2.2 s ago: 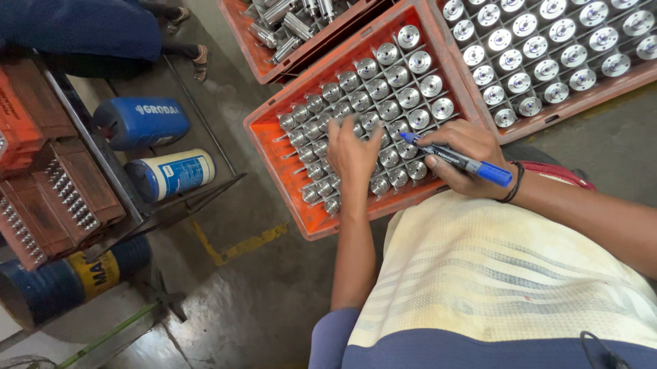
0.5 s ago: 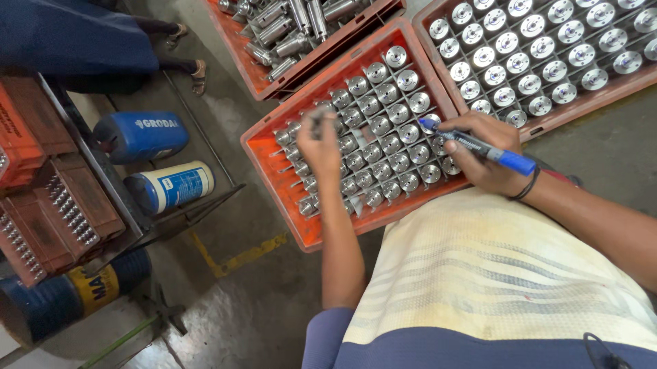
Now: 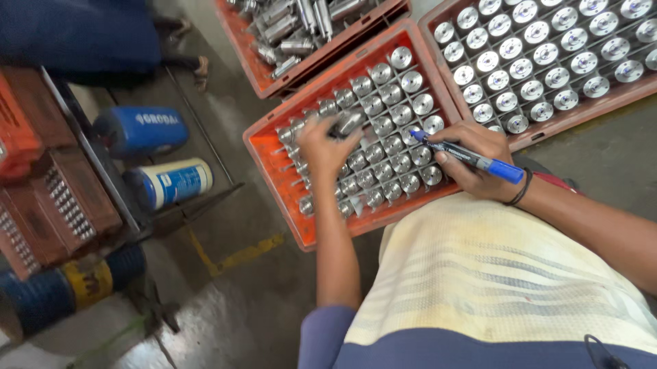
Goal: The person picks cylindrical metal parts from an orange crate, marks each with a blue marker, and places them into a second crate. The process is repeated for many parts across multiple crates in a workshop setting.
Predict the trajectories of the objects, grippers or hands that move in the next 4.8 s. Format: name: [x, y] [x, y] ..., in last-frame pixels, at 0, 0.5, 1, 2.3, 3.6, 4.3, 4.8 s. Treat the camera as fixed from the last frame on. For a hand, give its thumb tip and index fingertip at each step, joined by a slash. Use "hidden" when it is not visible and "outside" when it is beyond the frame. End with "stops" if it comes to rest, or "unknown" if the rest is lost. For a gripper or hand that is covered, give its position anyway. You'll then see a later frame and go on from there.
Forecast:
blue permanent marker: [467, 156] [432, 195] [442, 177] [429, 189] [446, 163] [423, 183] [430, 168]
steel cylindrical part: [347, 124] [376, 141] [368, 145] hidden hidden hidden hidden
steel cylindrical part: [345, 97] [345, 97] [345, 97] [377, 144] hidden hidden hidden
steel cylindrical part: [327, 108] [327, 108] [327, 108] [327, 108] [323, 109] [368, 147] [320, 125]
left hand: [358, 129]/[337, 112] [357, 128]/[371, 116] [367, 132]/[368, 127] [367, 127]/[371, 117] [335, 113]/[315, 103] [360, 130]/[367, 118] [313, 110]/[308, 105]
right hand: [438, 154]/[434, 140] [411, 188]/[403, 174] [417, 178]/[411, 165] [409, 183]/[402, 170] [421, 160]/[417, 148] [403, 184]/[395, 172] [406, 167]/[401, 153]

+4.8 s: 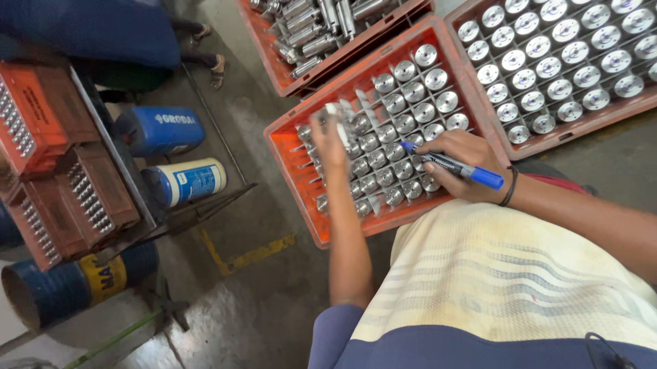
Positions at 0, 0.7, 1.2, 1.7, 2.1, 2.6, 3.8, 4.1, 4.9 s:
blue permanent marker: [454, 166] [464, 149] [472, 146] [428, 182] [435, 185] [444, 170] [470, 142] [468, 141] [435, 185]
steel cylindrical part: hidden hidden [333, 119] [366, 142] [376, 151] [337, 123] [306, 53] hidden hidden
left hand: [333, 109]/[328, 104] [284, 51]/[291, 51] [344, 122]/[323, 115] [349, 132]/[368, 121] [368, 138]/[370, 124] [324, 124]/[325, 115] [300, 41]/[296, 37] [262, 55]/[264, 52] [334, 140]/[346, 123]
right hand: [429, 165]/[424, 151] [440, 148]/[437, 134] [447, 143]/[445, 131] [407, 180]/[401, 168] [413, 187]/[404, 175] [420, 170]/[413, 156] [444, 139]/[442, 127] [444, 138]/[442, 125] [414, 177]/[410, 165]

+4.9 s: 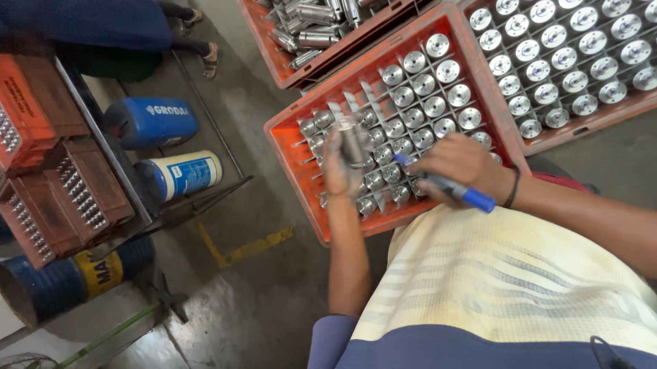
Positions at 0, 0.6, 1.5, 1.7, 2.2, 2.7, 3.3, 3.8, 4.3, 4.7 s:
blue permanent marker: [446, 183] [443, 181] [440, 187] [437, 181] [442, 179] [478, 146] [486, 136] [497, 133] [503, 130] [500, 127]
steel cylindrical part: [351, 141] [380, 148] hidden hidden hidden hidden hidden hidden hidden hidden
steel cylindrical part: hidden hidden [357, 127] [382, 134] [374, 139] [343, 119] outside hidden hidden hidden
steel cylindrical part: hidden hidden hidden hidden hidden hidden hidden [328, 201] [325, 204] [336, 116]
left hand: [338, 135]/[351, 117] [368, 136]/[373, 120] [345, 118]/[357, 106] [365, 119]/[378, 108] [361, 125]/[370, 107] [305, 114]/[323, 100] [237, 20]/[258, 8] [304, 153]/[296, 144] [330, 208]/[321, 198] [342, 125]/[323, 117]
right hand: [424, 175]/[420, 162] [419, 187]/[410, 174] [421, 179]/[413, 166] [418, 178]/[410, 165] [421, 176]/[414, 164] [452, 144]/[450, 130] [460, 133]/[458, 118] [469, 129]/[467, 115] [474, 125]/[473, 113] [471, 122]/[469, 110]

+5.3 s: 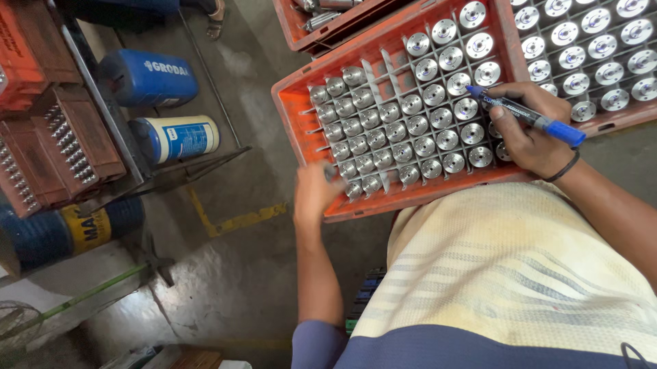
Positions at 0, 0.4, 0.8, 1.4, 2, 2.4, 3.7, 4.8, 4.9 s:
blue permanent marker: [526, 114] [526, 114] [519, 114] [524, 114] [520, 117] [504, 111] [497, 106] [526, 110] [525, 110]
steel cylindrical part: [371, 184] [371, 181] [354, 187] [361, 183] [386, 173] [438, 154] [445, 158] [321, 113] [337, 110]
left hand: [343, 181]/[331, 174] [359, 191]/[374, 173] [351, 196]/[353, 172] [344, 186]/[345, 167] [365, 191]/[368, 159] [435, 187]/[416, 164] [458, 183]/[431, 150] [336, 114]/[330, 107] [353, 111]/[343, 106]
right hand: [494, 105]/[495, 95] [495, 105]/[497, 96] [491, 107]/[490, 93] [493, 104]/[493, 94] [485, 111]/[488, 91] [467, 124]/[469, 114] [458, 124]/[461, 115] [496, 110]/[507, 100] [495, 110]/[506, 99]

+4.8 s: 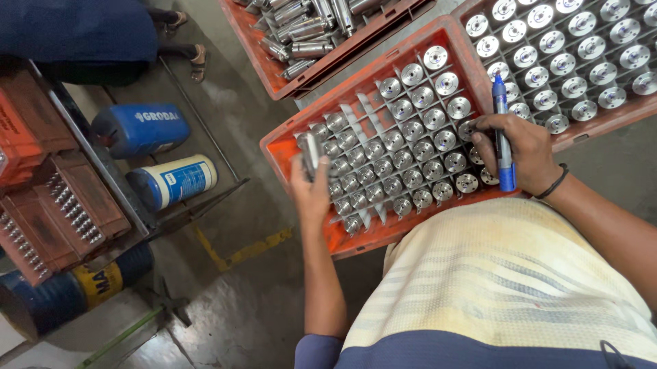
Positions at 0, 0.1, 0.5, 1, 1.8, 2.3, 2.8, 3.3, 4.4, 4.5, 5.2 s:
blue permanent marker: [503, 133] [502, 133] [507, 128] [510, 126] [506, 127] [508, 124] stops
steel cylindrical part: [311, 156] [326, 150] [353, 109] [353, 109] hidden hidden hidden hidden hidden hidden hidden
steel cylindrical part: [352, 223] [352, 223] [351, 222] [349, 221] [366, 109] [371, 100] stops
steel cylindrical part: hidden hidden hidden hidden hidden hidden [322, 196] [343, 161] [366, 128] stops
steel cylindrical part: hidden hidden hidden hidden hidden hidden hidden hidden [361, 223] [376, 219] [386, 210]
steel cylindrical part: hidden hidden hidden hidden hidden hidden hidden hidden [316, 156] [316, 156] [310, 175]
left hand: [325, 156]/[318, 149] [340, 151]/[330, 145] [356, 129]/[339, 113] [357, 213]/[336, 202] [367, 125]/[347, 114] [371, 120]/[366, 110] [333, 195]/[320, 186] [352, 176]/[331, 164] [350, 230]/[347, 214] [372, 227]/[368, 214] [304, 179]/[299, 166]
right hand: [475, 136]/[483, 126] [474, 135]/[482, 125] [478, 132]/[485, 121] [482, 133]/[492, 121] [477, 131]/[483, 120] [480, 127]/[489, 115] [483, 128]/[492, 117] [478, 125]/[486, 114] [484, 127]/[493, 117] [484, 127]/[493, 117] [480, 122]/[491, 113]

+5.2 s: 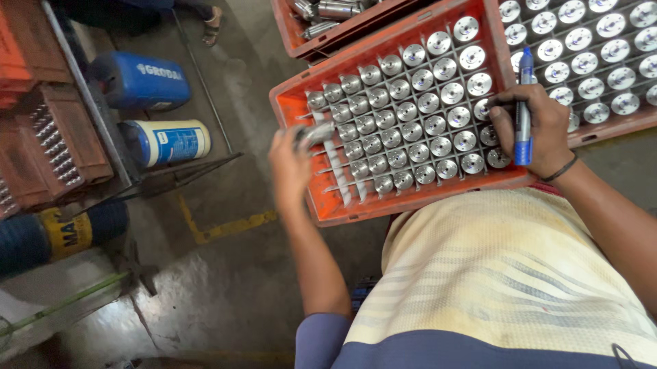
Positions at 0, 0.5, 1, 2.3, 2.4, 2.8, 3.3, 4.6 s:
blue permanent marker: [524, 108] [530, 107] [554, 144] [497, 174] [497, 172] [475, 196] [488, 184] [491, 197]
steel cylindrical part: [314, 136] [363, 191] [364, 189] hidden hidden hidden hidden hidden
steel cylindrical part: hidden hidden hidden [369, 146] [373, 144] [396, 146] [409, 151] hidden
left hand: [307, 142]/[305, 127] [370, 190]/[366, 178] [365, 153]/[353, 135] [386, 148]/[367, 133] [395, 145]/[373, 134] [376, 129]/[394, 122] [407, 138]/[408, 126] [416, 124]/[422, 115]
right hand: [495, 107]/[508, 99] [500, 107]/[513, 100] [512, 127]/[509, 113] [463, 171]/[461, 153] [464, 169]/[462, 152] [453, 191]/[443, 174] [455, 190]/[448, 173] [470, 188]/[463, 171]

